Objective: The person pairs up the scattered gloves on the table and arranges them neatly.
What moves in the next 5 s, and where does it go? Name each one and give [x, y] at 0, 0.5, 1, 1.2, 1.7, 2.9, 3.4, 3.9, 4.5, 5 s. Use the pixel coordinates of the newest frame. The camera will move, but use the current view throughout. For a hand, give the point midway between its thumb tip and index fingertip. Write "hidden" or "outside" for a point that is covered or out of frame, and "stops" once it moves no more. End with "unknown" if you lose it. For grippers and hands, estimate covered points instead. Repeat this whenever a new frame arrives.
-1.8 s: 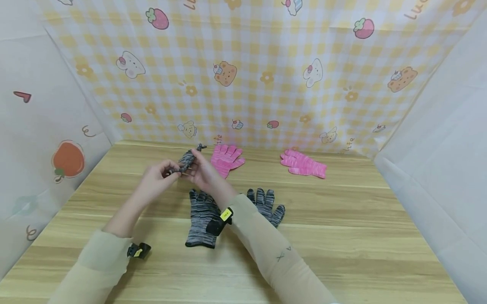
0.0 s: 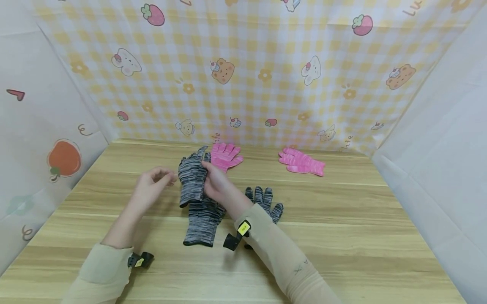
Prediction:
gray and black knit glove: [193, 177] [194, 179] [195, 182] [196, 184] [197, 188] [201, 206] [201, 211] stops
left hand: [169, 174] [174, 173] [178, 173] [180, 172] [180, 172] [181, 190] [181, 195] [183, 198] stops
right hand: [196, 160] [199, 162] [204, 165] [204, 167] [204, 174] [211, 187] [211, 194] [213, 197] [214, 199] [216, 199]

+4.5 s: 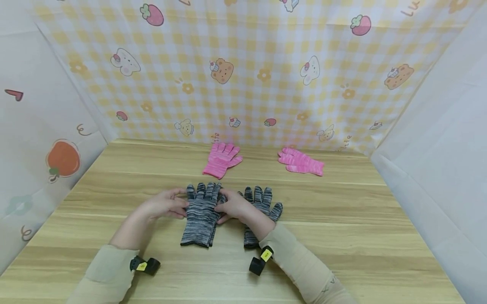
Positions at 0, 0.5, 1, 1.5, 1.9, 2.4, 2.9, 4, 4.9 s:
left hand: [184, 200] [184, 201] [186, 208] [187, 208] [188, 209] [187, 207] [187, 206] [186, 191] [187, 188]

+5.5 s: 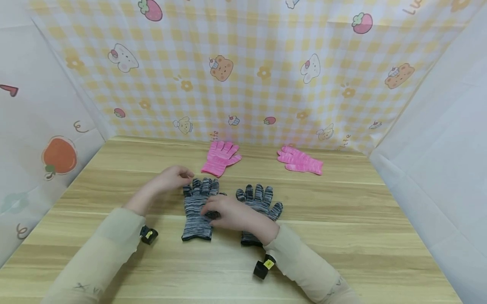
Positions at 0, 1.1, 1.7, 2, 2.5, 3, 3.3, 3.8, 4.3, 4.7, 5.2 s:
left hand: [189, 179] [198, 183] [195, 182] [204, 180] [207, 181] [207, 182] [206, 181] [217, 185] [213, 185] [216, 184] [220, 185]
right hand: [201, 221] [204, 236] stops

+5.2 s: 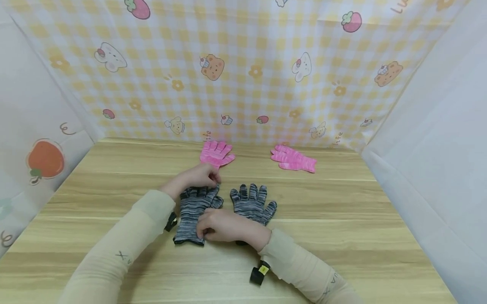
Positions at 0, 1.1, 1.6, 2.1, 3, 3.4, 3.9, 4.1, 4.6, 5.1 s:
left hand: [214, 185] [193, 177] [183, 185] [177, 193] [180, 188] [175, 191] [181, 185] [186, 183] stops
right hand: [199, 240] [205, 212] [206, 214] [205, 215] [205, 216] [204, 219] [203, 220] [200, 224] [199, 232] [199, 234]

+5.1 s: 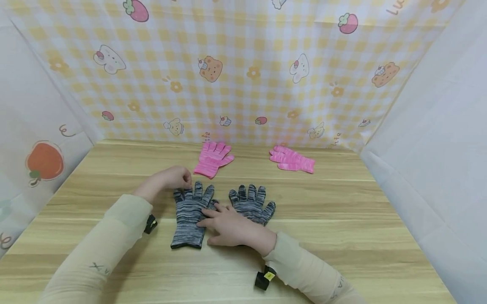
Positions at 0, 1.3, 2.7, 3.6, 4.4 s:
left hand: [185, 188] [185, 168] [192, 151] [189, 152] [201, 160]
right hand: [198, 234] [215, 188] [224, 158] [220, 158] [218, 165]

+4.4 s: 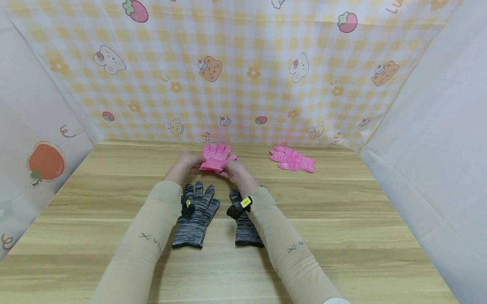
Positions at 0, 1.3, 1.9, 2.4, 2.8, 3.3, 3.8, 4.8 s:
pink knit glove: [216, 158] [217, 158] [222, 155] [227, 156] [234, 160] [247, 169] [258, 177] [279, 189]
left hand: [201, 160] [207, 157] [210, 155] [215, 155] [222, 158] [236, 167] [247, 174] [268, 189]
right hand: [218, 165] [222, 158] [227, 156] [233, 159] [239, 162] [252, 170] [264, 177] [284, 187]

